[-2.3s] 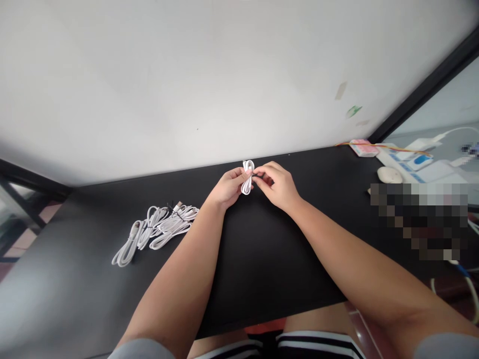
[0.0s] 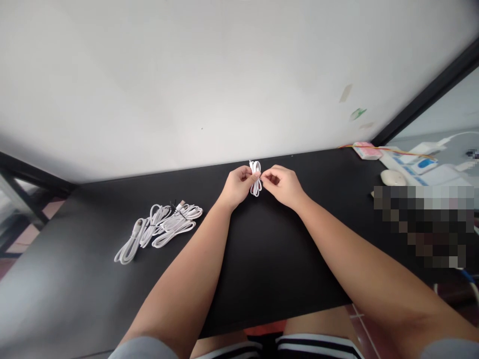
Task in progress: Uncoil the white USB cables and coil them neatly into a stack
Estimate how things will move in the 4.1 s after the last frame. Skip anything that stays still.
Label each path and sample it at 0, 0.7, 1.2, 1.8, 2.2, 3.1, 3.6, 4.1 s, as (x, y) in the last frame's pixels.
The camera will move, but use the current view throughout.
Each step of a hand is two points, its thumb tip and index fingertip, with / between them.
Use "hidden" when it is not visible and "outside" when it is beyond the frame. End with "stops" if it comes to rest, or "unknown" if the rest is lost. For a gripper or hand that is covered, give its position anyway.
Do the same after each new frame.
white USB cable: (256, 177) (257, 178) (254, 176) (251, 174) (250, 172) (199, 221) (168, 217) (168, 225)
coiled white USB cable: (174, 232) (174, 232) (174, 232) (174, 232) (174, 232) (174, 232) (126, 263) (125, 262)
left hand: (261, 172)/(257, 178) (262, 173)/(258, 177) (258, 169)/(256, 175) (257, 167)/(254, 174) (254, 165)/(253, 169) (207, 223)/(206, 222) (179, 224)/(174, 215) (250, 213)/(237, 191)
right hand: (264, 179)/(263, 183) (263, 176)/(263, 179) (262, 179)/(259, 176) (262, 179)/(259, 168) (259, 179)/(259, 178) (264, 177)/(262, 180) (263, 182)/(261, 183) (259, 186)/(258, 170)

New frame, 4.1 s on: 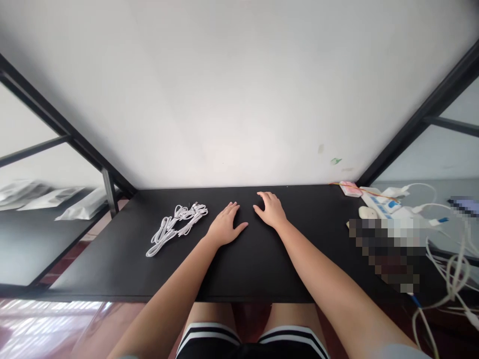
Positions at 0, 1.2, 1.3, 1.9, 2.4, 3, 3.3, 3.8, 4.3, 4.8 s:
white USB cable: (191, 223) (191, 223) (191, 223) (191, 223) (191, 223) (191, 223) (191, 223) (208, 229) (245, 206) (244, 206)
right hand: (256, 205)/(257, 194) (257, 221)/(261, 206) (257, 221)/(262, 206) (257, 220)/(261, 206) (257, 220)/(261, 206) (257, 220)/(262, 206) (258, 220)/(261, 206) (258, 220)/(261, 206) (258, 220)/(261, 206) (249, 207)/(249, 201)

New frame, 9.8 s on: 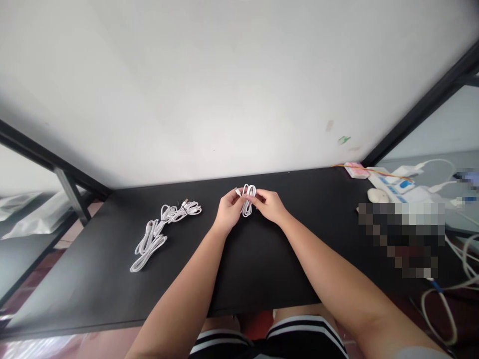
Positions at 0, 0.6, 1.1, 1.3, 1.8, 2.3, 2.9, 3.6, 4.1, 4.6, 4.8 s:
white USB cable: (248, 199) (252, 198) (254, 202) (255, 199) (260, 199) (251, 200) (250, 201) (247, 181) (241, 195) (250, 196) (249, 197)
left hand: (249, 194)/(250, 190) (250, 193)/(252, 192) (254, 197)/(255, 201) (252, 194)/(253, 200) (245, 194)/(248, 192) (216, 186)/(216, 192) (225, 199)/(223, 202) (206, 186)/(206, 190) (172, 189)/(176, 192) (214, 184)/(219, 192) (223, 186)/(226, 195)
right hand: (248, 197)/(249, 200) (254, 191)/(250, 190) (254, 192)/(250, 196) (259, 185)/(254, 197) (283, 175)/(276, 191) (284, 173)/(273, 175) (271, 182)/(269, 183) (288, 174)/(287, 177) (305, 175)/(297, 178) (278, 174)/(273, 179) (269, 178)/(264, 182)

